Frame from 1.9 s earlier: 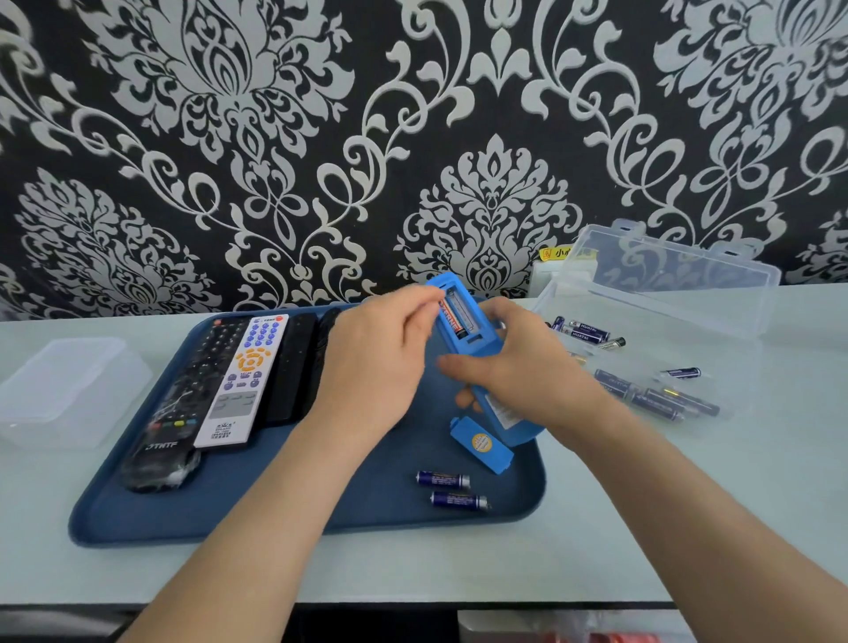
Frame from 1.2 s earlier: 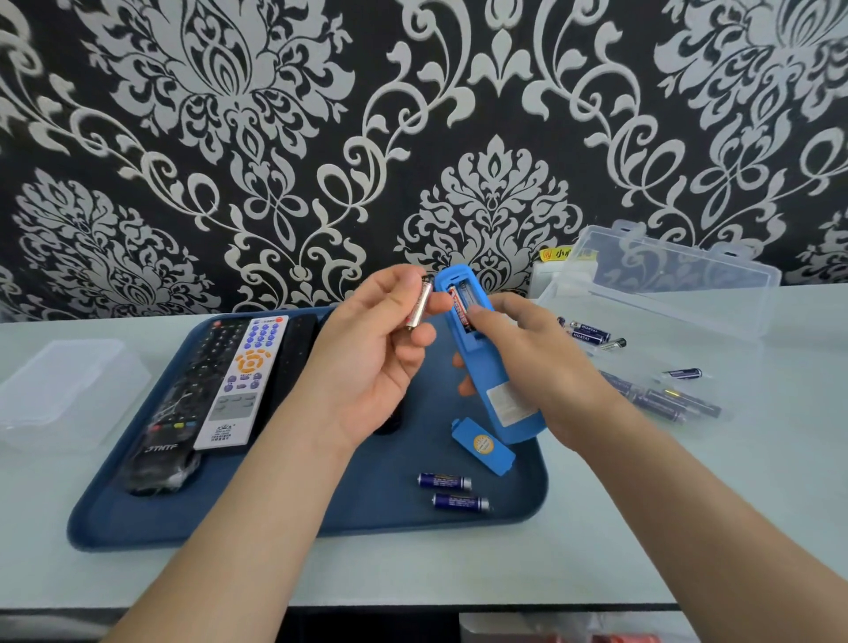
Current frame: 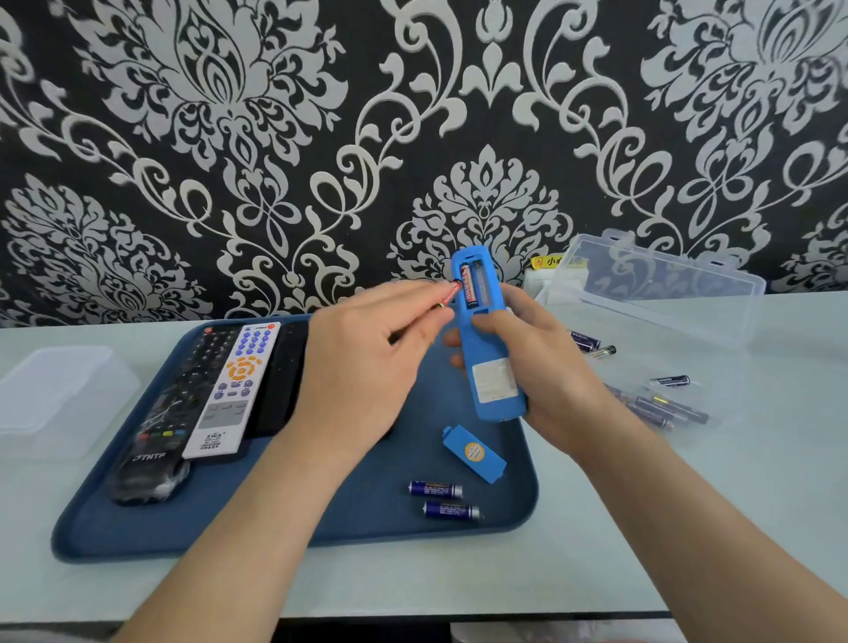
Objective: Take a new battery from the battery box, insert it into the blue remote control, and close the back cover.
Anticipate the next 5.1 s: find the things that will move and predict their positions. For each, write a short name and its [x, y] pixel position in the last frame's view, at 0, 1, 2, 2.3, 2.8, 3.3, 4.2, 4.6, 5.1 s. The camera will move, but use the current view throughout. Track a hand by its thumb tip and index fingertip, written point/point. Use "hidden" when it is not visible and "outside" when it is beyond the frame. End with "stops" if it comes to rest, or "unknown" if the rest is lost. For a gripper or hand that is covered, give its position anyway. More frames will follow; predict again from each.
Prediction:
blue and white remote control: [486, 334] [442, 378] [521, 326] [534, 333] [516, 338] [503, 345] [504, 346] [518, 331] [455, 358]
blue battery cover: [474, 453] [474, 453] [474, 453] [472, 440] [466, 339] [484, 397] [493, 389] [503, 373] hidden
red and black battery: [447, 297] [410, 337] [508, 380] [533, 383] [515, 381] [509, 390] hidden hidden hidden
left hand: [442, 304]/[451, 277] [411, 321]/[410, 277] [499, 415]/[476, 398] [470, 438]/[450, 425] [470, 348]/[498, 309] [491, 386]/[508, 364] [499, 382]/[509, 335] [524, 379]/[511, 328] [454, 369]/[463, 347]
right hand: [472, 315]/[458, 292] [418, 335]/[405, 338] [509, 274]/[488, 291] [519, 275]/[507, 293] [516, 273]/[483, 299] [503, 276]/[462, 309] [516, 270]/[469, 301] [533, 267]/[494, 294] [460, 346]/[455, 333]

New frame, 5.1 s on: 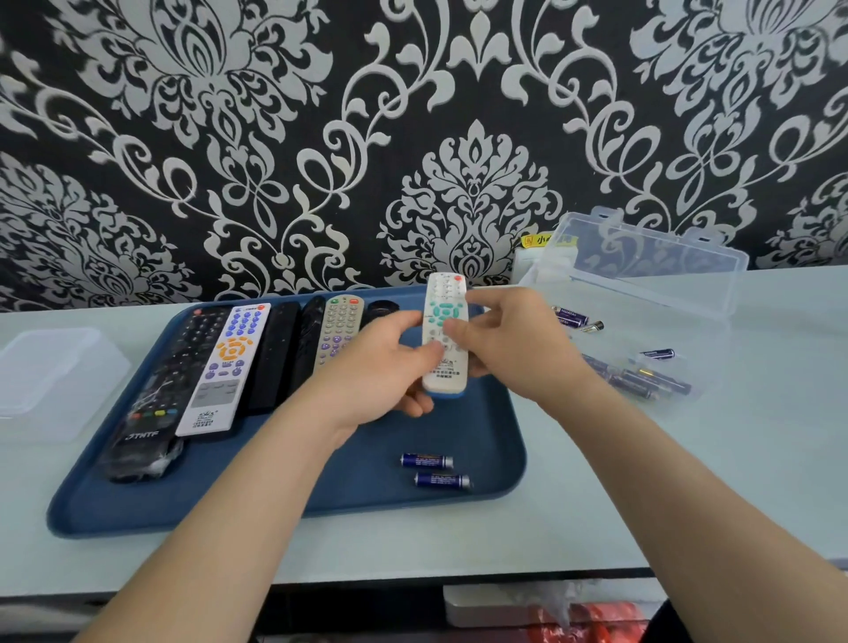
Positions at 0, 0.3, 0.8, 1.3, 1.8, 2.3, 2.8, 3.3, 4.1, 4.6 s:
blue and white remote control: [445, 334] [455, 333] [462, 329] [457, 319] stops
pair of purple batteries: [435, 471] [435, 471] [435, 471] [423, 452] [338, 389] [177, 368] hidden hidden hidden [57, 396]
small translucent lidded box: [53, 384] [53, 384] [53, 384] [53, 384] [53, 384] outside [95, 355] [71, 345] [61, 383] [55, 383]
left hand: [444, 344]/[453, 321] [462, 393]/[469, 354] [463, 421]/[467, 399] [432, 447]/[432, 432] [358, 367]/[373, 338] [71, 333]/[51, 301] [71, 363]/[55, 334] [47, 340]/[34, 331] outside outside
right hand: [449, 322]/[445, 309] [470, 335]/[460, 318] [457, 362]/[464, 342] [449, 446]/[435, 449] [372, 347]/[349, 351] [151, 328]/[131, 353] [52, 437]/[85, 349] [32, 429]/[74, 330] [70, 431]/[127, 341] [19, 340]/[0, 319]

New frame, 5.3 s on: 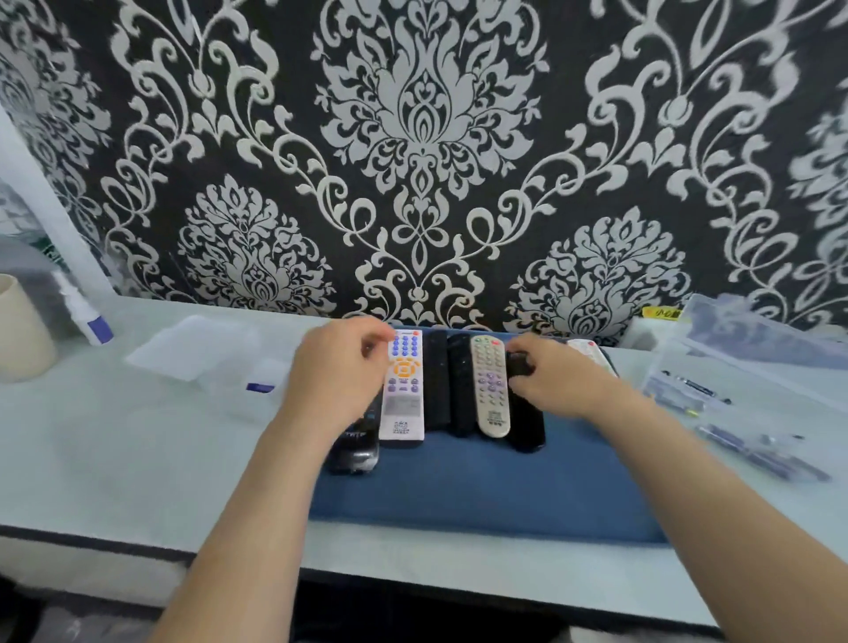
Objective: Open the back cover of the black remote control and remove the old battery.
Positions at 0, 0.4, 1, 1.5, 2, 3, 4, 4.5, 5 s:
slim black remote control: [525, 402] [537, 403] [568, 365] [602, 354] [594, 354] [627, 360] [607, 358] [615, 348] [602, 352]
black battery cover: hidden hidden [618, 394] [652, 391] [645, 395] [694, 396] [670, 479] stops
left hand: [379, 338]/[395, 329] [522, 450]/[522, 384] [568, 361]/[556, 326] [612, 352]/[595, 327] [587, 340]/[591, 327] [674, 417]/[655, 339] [629, 425]/[625, 390] [640, 413]/[634, 386] [631, 412]/[625, 378]
right hand: [513, 378]/[501, 350] [517, 422]/[544, 397] [570, 364]/[543, 364] [598, 339]/[569, 342] [590, 345]/[560, 340] [648, 319]/[589, 343] [616, 339]/[582, 353] [623, 334]/[601, 335] [608, 347]/[596, 364]

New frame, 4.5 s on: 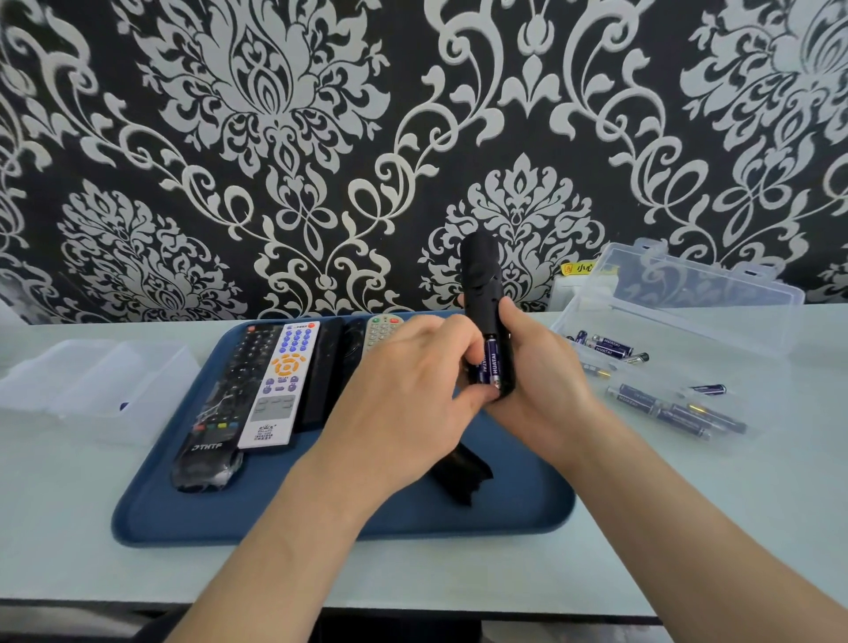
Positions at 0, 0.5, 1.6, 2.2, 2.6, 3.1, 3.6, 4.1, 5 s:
slim black remote control: [485, 316] [462, 322] [465, 328] [475, 318] [475, 347] [487, 359] [483, 358] [481, 358] [438, 375]
purple battery: [477, 363] [462, 372] hidden hidden hidden hidden hidden hidden hidden
purple battery: [493, 361] [480, 368] [477, 376] [483, 366] [497, 367] [473, 309] [477, 328] [477, 327] [422, 327]
left hand: [494, 387]/[477, 358] [488, 385]/[467, 350] [484, 391]/[483, 360] [479, 368]/[475, 346] [490, 377]/[481, 325] [489, 354]/[474, 356] [486, 357]/[463, 351] [484, 357]/[457, 350] [410, 308]/[420, 287]
right hand: [488, 299]/[466, 303] [470, 316]/[448, 337] [481, 301]/[439, 314] [479, 309]/[453, 313] [468, 320]/[437, 330] [473, 301]/[460, 307] [468, 307]/[478, 321] [475, 308]/[477, 324] [453, 329]/[425, 320]

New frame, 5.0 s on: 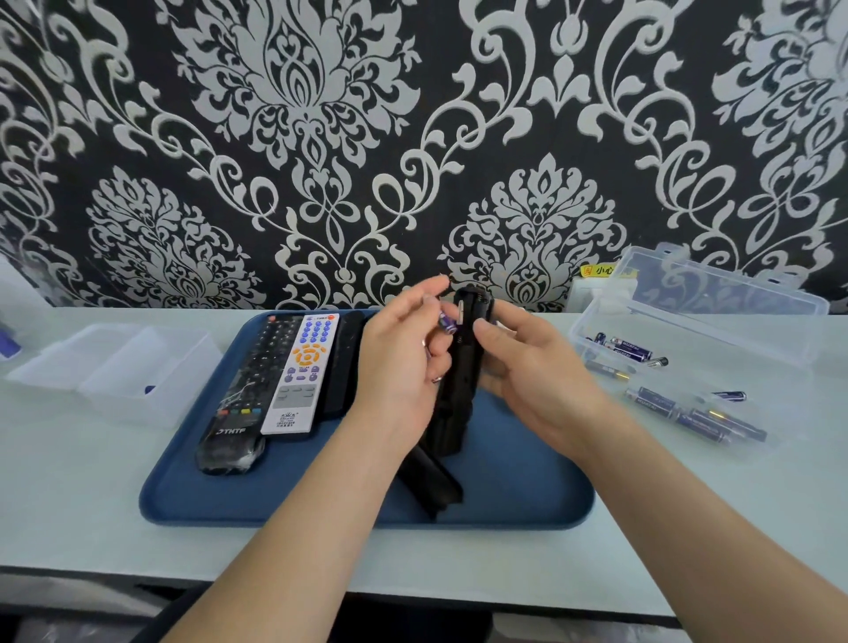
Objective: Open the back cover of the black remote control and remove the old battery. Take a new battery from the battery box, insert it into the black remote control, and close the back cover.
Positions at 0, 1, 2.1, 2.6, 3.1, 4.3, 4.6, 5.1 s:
slim black remote control: [460, 370] [272, 326] [496, 370] [712, 268] [787, 299] [695, 290] [681, 315] [749, 288]
black battery cover: [429, 481] [429, 481] [470, 454] [505, 436] stops
left hand: [435, 304]/[446, 283] [215, 307]/[230, 304] [451, 473]/[434, 448] [639, 326]/[659, 330] [666, 375]/[658, 369] [645, 334]/[664, 333] [648, 368]/[681, 399] [655, 331]/[667, 356]
right hand: [476, 325]/[449, 315] [312, 296]/[313, 263] [484, 405]/[480, 367] [693, 313]/[695, 291] [766, 343]/[775, 334] [684, 340]/[691, 316] [691, 356]/[695, 337] [738, 335]/[746, 311]

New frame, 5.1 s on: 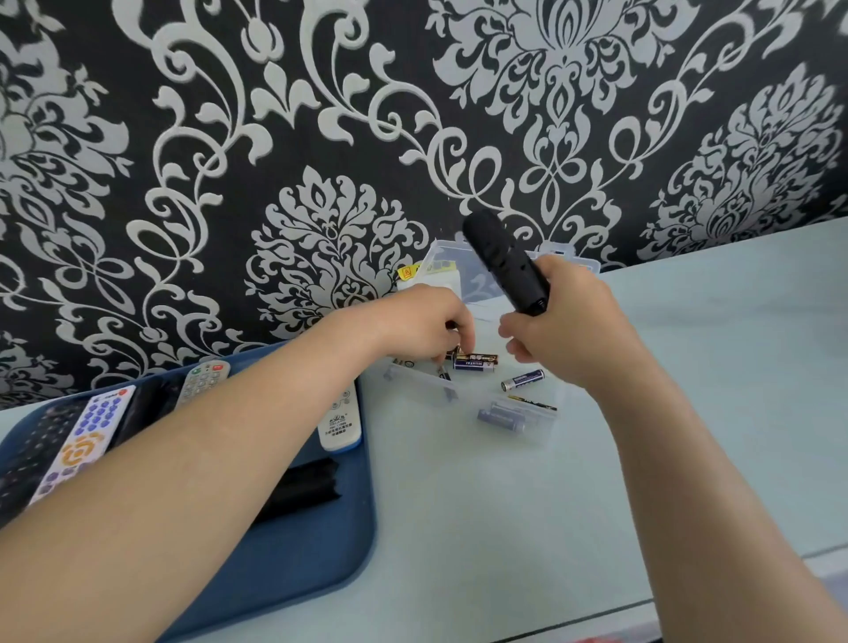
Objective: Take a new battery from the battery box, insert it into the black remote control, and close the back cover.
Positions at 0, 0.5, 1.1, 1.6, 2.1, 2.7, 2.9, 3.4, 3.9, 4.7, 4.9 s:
slim black remote control: [511, 269] [560, 262] [536, 284] [506, 280] [454, 286] [317, 333] [299, 345] [297, 340] [301, 339] [252, 350] [295, 339]
silver battery: hidden hidden hidden hidden [416, 299] [287, 376] [263, 386] [266, 395] [291, 395] [270, 401] [311, 391]
silver battery: hidden hidden [418, 378] [425, 366] [377, 340] hidden hidden hidden hidden hidden [229, 424]
left hand: [454, 327]/[472, 349] [456, 341]/[460, 346] [407, 343]/[426, 346] [416, 361]/[433, 350] [420, 312]/[429, 280] [282, 377]/[290, 328] [286, 398]/[275, 335] [252, 386]/[258, 371] [298, 417]/[302, 401] [287, 420]/[260, 365] [238, 410]/[251, 349]
right hand: [514, 318]/[515, 292] [557, 315]/[561, 299] [551, 322]/[559, 313] [521, 317]/[525, 308] [427, 308]/[430, 301] [287, 364]/[287, 357] [272, 371]/[269, 365] [322, 295]/[276, 342] [314, 307]/[279, 350] [241, 382]/[209, 374] [283, 365]/[253, 354]

